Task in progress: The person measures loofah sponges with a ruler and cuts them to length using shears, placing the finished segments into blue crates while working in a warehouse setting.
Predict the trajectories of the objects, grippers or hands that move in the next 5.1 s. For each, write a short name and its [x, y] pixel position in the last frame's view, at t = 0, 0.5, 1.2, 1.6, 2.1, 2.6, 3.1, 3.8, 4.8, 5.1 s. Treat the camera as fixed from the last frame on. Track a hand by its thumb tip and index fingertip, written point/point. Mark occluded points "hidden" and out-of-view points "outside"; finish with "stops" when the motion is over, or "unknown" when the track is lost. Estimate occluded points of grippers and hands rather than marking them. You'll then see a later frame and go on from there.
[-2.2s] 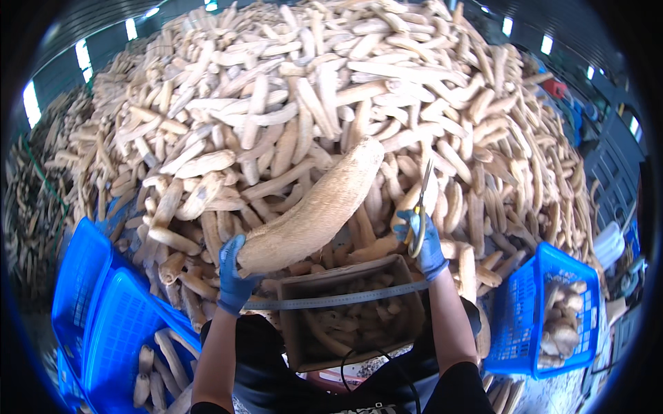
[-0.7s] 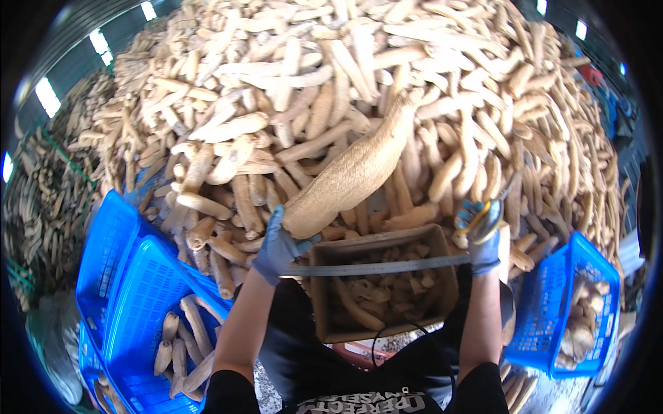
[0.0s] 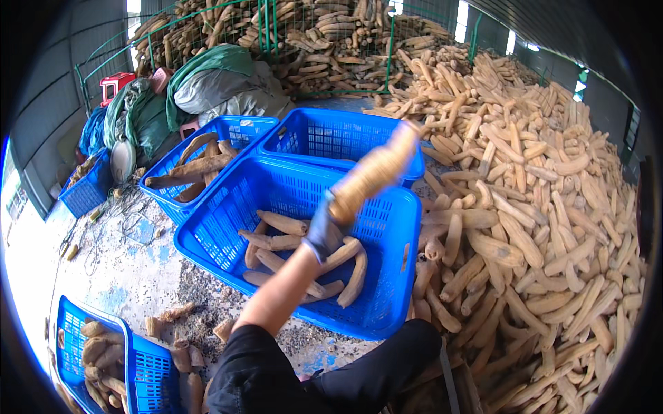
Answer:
yellow-handled shears: hidden hidden hidden [484, 372] [500, 386] [505, 387] [522, 404] hidden outside outside
long straight loofah: hidden hidden [527, 296] [520, 309] [565, 315] [533, 314] [525, 349] outside [451, 255] [429, 243]
left hand: [332, 198]/[347, 198] [376, 199]/[384, 203] [489, 282]/[490, 281] [490, 286]/[491, 286] [512, 330]/[509, 301] [506, 296]/[512, 288] [498, 282]/[506, 283] [502, 379]/[523, 355] [381, 266]/[391, 265] [362, 274]/[368, 262]
right hand: outside [498, 404]/[501, 403] [463, 347]/[475, 352] [483, 370]/[479, 374] [489, 395]/[505, 392] [504, 387]/[501, 381] [500, 406]/[514, 397] unknown

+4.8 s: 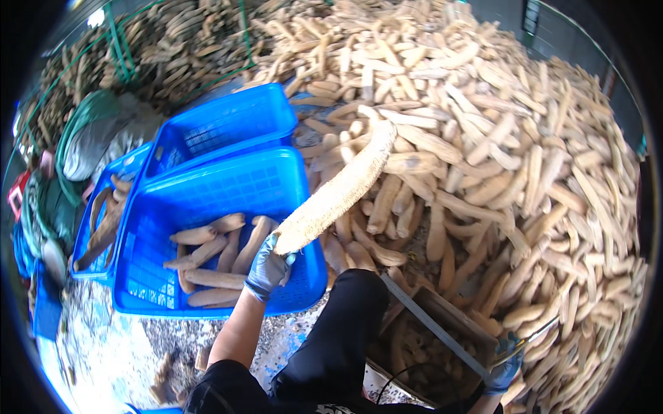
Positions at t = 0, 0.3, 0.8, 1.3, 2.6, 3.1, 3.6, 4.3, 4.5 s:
yellow-handled shears: [518, 347] [508, 335] [503, 333] [511, 299] [474, 346] [465, 339] [460, 341] [455, 362] [458, 363]
long straight loofah: [340, 193] [307, 192] [322, 197] [385, 226] [480, 286] [470, 288] [462, 291] [462, 315] [461, 319]
left hand: [274, 236]/[287, 230] [261, 253]/[264, 238] [268, 255]/[262, 238] [295, 253]/[294, 234] [466, 308]/[479, 281] [459, 312]/[479, 286] [456, 316]/[476, 291] [453, 343]/[474, 323] [451, 347]/[473, 327]
right hand: [515, 347]/[516, 337] [501, 333]/[501, 326] [497, 333]/[499, 325] [488, 310]/[493, 299] [452, 349]/[480, 345] [440, 348]/[471, 341] [443, 347]/[462, 346] [441, 365]/[447, 375] [445, 364]/[451, 373]

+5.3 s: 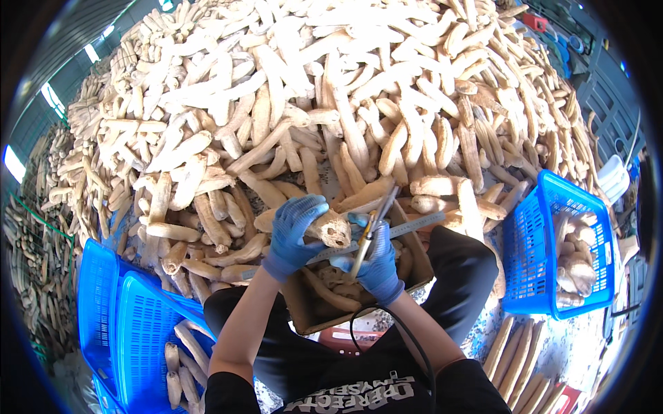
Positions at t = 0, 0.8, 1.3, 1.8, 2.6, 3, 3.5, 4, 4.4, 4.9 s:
yellow-handled shears: [370, 233] [399, 214] hidden hidden [250, 237] [246, 226] [324, 231] [326, 257] [338, 242] [369, 148]
long straight loofah: [302, 225] [284, 215] [161, 326] [173, 342] [201, 347] stops
wide rough flattened loofah: [212, 223] [212, 223] [212, 223] [212, 223] [212, 223] [204, 232] [238, 181] [244, 172] [210, 176] [277, 192]
left hand: [333, 239]/[326, 207] [215, 272]/[213, 258] [190, 349]/[188, 344] [178, 335]/[185, 322] [230, 216]/[229, 206] [213, 228]/[210, 219] [206, 223]/[226, 216] [249, 209]/[257, 192] [240, 206]/[226, 199] [251, 228]/[233, 209]
right hand: [333, 261]/[359, 221] [392, 203]/[383, 201] [359, 210]/[349, 211] [363, 232]/[362, 219] [245, 242]/[255, 222] [245, 226]/[253, 227] [329, 234]/[324, 238] [330, 245]/[317, 256] [336, 234]/[330, 243] [341, 171]/[351, 163]

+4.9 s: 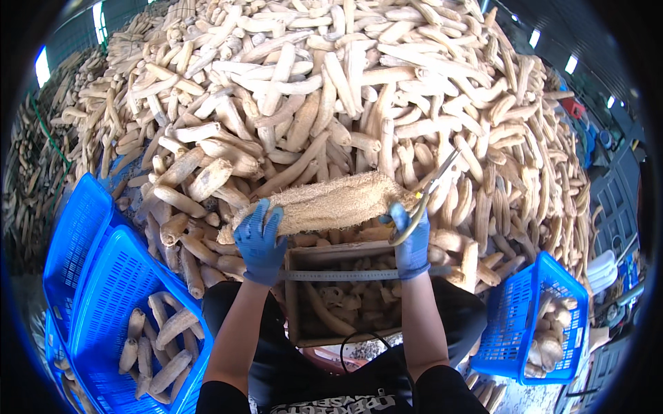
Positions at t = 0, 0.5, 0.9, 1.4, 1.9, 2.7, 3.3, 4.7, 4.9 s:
yellow-handled shears: [425, 197] [450, 237] [462, 239] [457, 246] [403, 253] [395, 280] [405, 274] [390, 269] [393, 263]
wide rough flattened loofah: [323, 205] [352, 225] [360, 240] [367, 235] [385, 197] [345, 214] [325, 229] [304, 213] [316, 217]
left hand: [285, 231]/[278, 207] [284, 234]/[269, 204] [305, 263]/[290, 215] [322, 253]/[304, 222] [353, 259]/[356, 254] [334, 227]/[329, 206] [298, 217]/[315, 208] [327, 239]/[321, 223] [332, 248]/[329, 233]
right hand: [395, 209]/[402, 203] [424, 248]/[428, 241] [440, 250]/[445, 238] [449, 243]/[441, 238] [374, 268]/[389, 254] [370, 286]/[392, 271] [378, 291]/[387, 269] [372, 284]/[374, 270] [367, 280]/[378, 260]

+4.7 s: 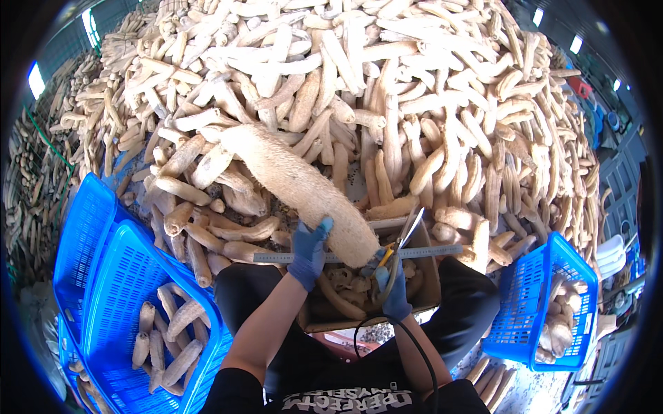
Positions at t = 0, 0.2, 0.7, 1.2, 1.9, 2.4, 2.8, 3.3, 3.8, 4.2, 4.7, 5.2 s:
yellow-handled shears: [397, 248] [400, 242] [403, 239] [391, 259] [382, 261] [374, 262] [379, 260] [363, 268] [395, 253] [393, 255] [391, 250] [393, 279]
wide rough flattened loofah: [302, 193] [315, 197] [333, 220] [323, 224] [322, 211] [322, 226] [327, 235] [327, 240] [336, 228] [317, 195] [309, 210] [377, 196]
left hand: [329, 220]/[323, 203] [335, 229]/[332, 213] [321, 219]/[333, 213] [311, 217]/[321, 212] [325, 229]/[326, 218] [316, 219]/[319, 219] [322, 225]/[328, 230] [323, 227]/[326, 233] [326, 225]/[337, 223] [319, 226]/[331, 214] [296, 212]/[306, 204] [276, 208]/[301, 202]
right hand: [378, 265]/[380, 250] [374, 261]/[384, 240] [386, 261]/[386, 242] [370, 269]/[383, 250] [362, 273]/[379, 250] [357, 274]/[367, 257] [361, 268]/[371, 258] [361, 274]/[366, 261] [371, 264]/[375, 254] [374, 265]/[380, 255] [368, 272]/[377, 251] [402, 262]/[389, 251]

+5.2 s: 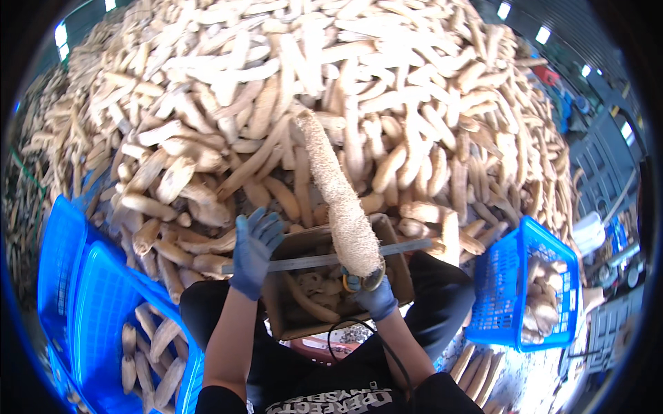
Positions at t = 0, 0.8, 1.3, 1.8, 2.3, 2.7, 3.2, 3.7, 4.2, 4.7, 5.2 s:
yellow-handled shears: [363, 279] [544, 325] [492, 249] [467, 203] [521, 199] [551, 300] [520, 276] [485, 252] [486, 245] [403, 241] [414, 245]
wide rough flattened loofah: [340, 199] [530, 238] [480, 196] [470, 187] [518, 157] [549, 273] [532, 281] [532, 281] [532, 281] hidden hidden
short pale loofah: [450, 236] [450, 236] [450, 236] [450, 236] [450, 236] [450, 236] [450, 236] [450, 236] [471, 224] [385, 182] [302, 241]
left hand: [239, 218]/[264, 210] [226, 213]/[245, 206] [220, 213]/[233, 212] [219, 227]/[225, 231] [232, 225]/[237, 228] [241, 225]/[243, 225] [232, 233]/[238, 236] [250, 229]/[254, 233] [260, 229]/[263, 230] [368, 225]/[347, 175] [285, 244]/[293, 222]
right hand: [371, 262]/[356, 253] [549, 312]/[546, 310] [490, 250]/[505, 245] [468, 204]/[474, 201] [514, 206]/[524, 202] [552, 297]/[563, 296] [539, 285]/[546, 288] [484, 259]/[495, 253] [479, 252]/[493, 247] [399, 263]/[400, 249] [409, 257]/[405, 255]

